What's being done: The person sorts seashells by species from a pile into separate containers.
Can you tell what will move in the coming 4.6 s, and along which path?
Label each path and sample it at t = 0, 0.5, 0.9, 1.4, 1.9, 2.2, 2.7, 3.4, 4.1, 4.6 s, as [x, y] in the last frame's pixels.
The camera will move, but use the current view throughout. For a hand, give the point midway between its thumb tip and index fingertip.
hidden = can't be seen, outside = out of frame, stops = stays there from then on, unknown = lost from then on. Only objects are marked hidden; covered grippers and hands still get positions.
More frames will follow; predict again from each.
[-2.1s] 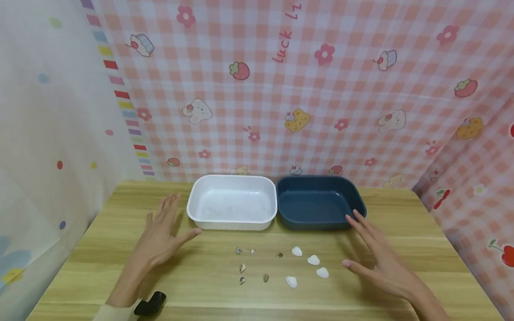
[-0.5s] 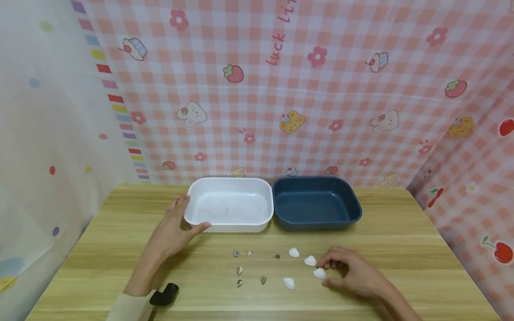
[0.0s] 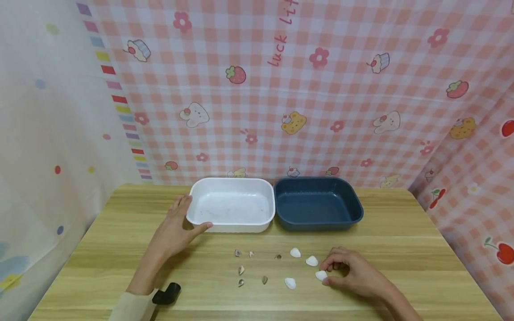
white clam shell: [321, 276] [321, 270] [319, 258] [321, 237] [319, 219] [317, 211] [314, 201] [299, 221] hidden hidden
right hand: [317, 271] [317, 268] [316, 257] [318, 237] [316, 220] [314, 212] [310, 202] [309, 199] [308, 211] [307, 224]

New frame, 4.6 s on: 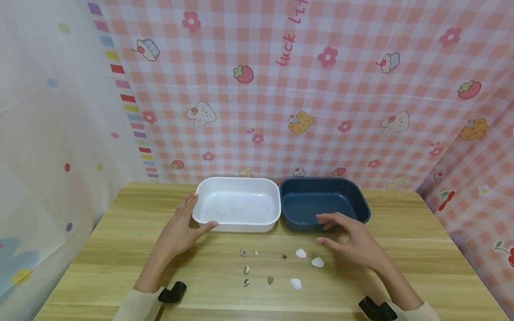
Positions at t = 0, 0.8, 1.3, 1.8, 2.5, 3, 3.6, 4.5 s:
white clam shell: [317, 262] [317, 262] [317, 267] [317, 264] [316, 243] [314, 227] [313, 208] [299, 212]
right hand: [313, 225] [311, 255] [313, 263] [312, 262] [312, 243] [311, 228] [309, 210] [306, 197]

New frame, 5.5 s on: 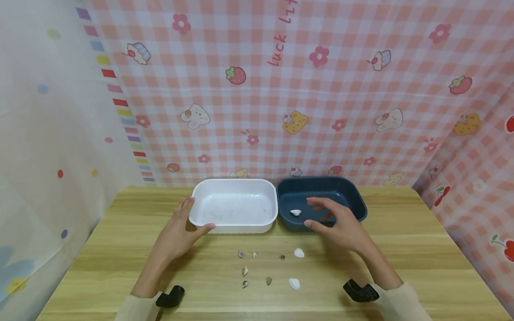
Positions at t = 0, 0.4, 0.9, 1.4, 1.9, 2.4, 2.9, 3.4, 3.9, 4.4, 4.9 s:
white clam shell: [299, 253] [299, 253] [299, 253] [299, 252] [299, 253] [300, 249] [305, 235] [308, 215] [313, 204] [314, 216] [314, 216]
right hand: [302, 209] [299, 223] [293, 240] [294, 248] [296, 250] [296, 248] [301, 233] [304, 216] [309, 203] [311, 198] [307, 208]

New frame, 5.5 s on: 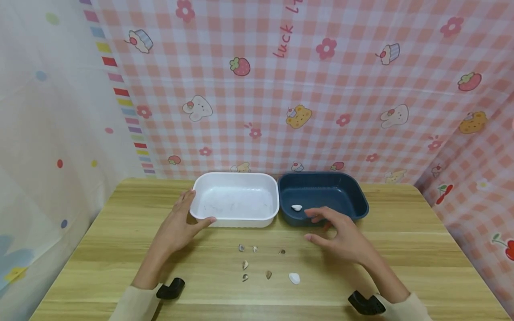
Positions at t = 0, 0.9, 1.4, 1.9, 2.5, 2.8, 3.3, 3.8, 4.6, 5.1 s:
white clam shell: [295, 278] [295, 278] [294, 277] [294, 269] [293, 251] [294, 239] [297, 220] [301, 203] [306, 193] [300, 202]
right hand: [301, 222] [290, 257] [290, 273] [291, 267] [291, 250] [292, 238] [295, 220] [298, 203] [303, 194] [305, 193]

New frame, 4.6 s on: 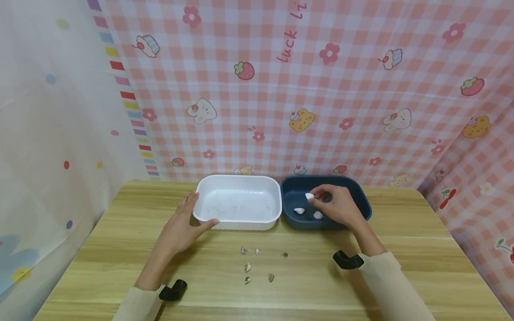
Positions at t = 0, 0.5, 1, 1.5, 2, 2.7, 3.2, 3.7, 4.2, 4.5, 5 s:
white clam shell: [309, 196] [303, 205] stops
small dark snail shell: [285, 254] [285, 254] [285, 254] [285, 254] [285, 254] [285, 254] [286, 255] [285, 256] [284, 257] [284, 253] [283, 235]
right hand: [305, 197] [308, 195] [303, 204] [296, 217] [293, 226] [283, 250] [282, 252] [282, 252] [282, 253] [282, 250] [281, 233]

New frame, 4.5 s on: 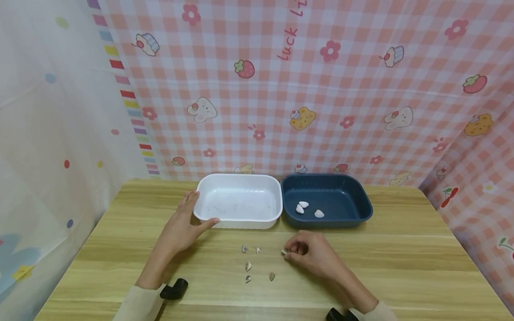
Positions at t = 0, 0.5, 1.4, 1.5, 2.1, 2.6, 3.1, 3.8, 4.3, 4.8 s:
small dark snail shell: [284, 252] [284, 234] [278, 204] [277, 202] [273, 208] [269, 212] stops
right hand: [283, 249] [281, 232] [275, 204] [274, 202] [270, 196] [271, 197] [272, 209] [272, 235] [269, 257] [268, 268]

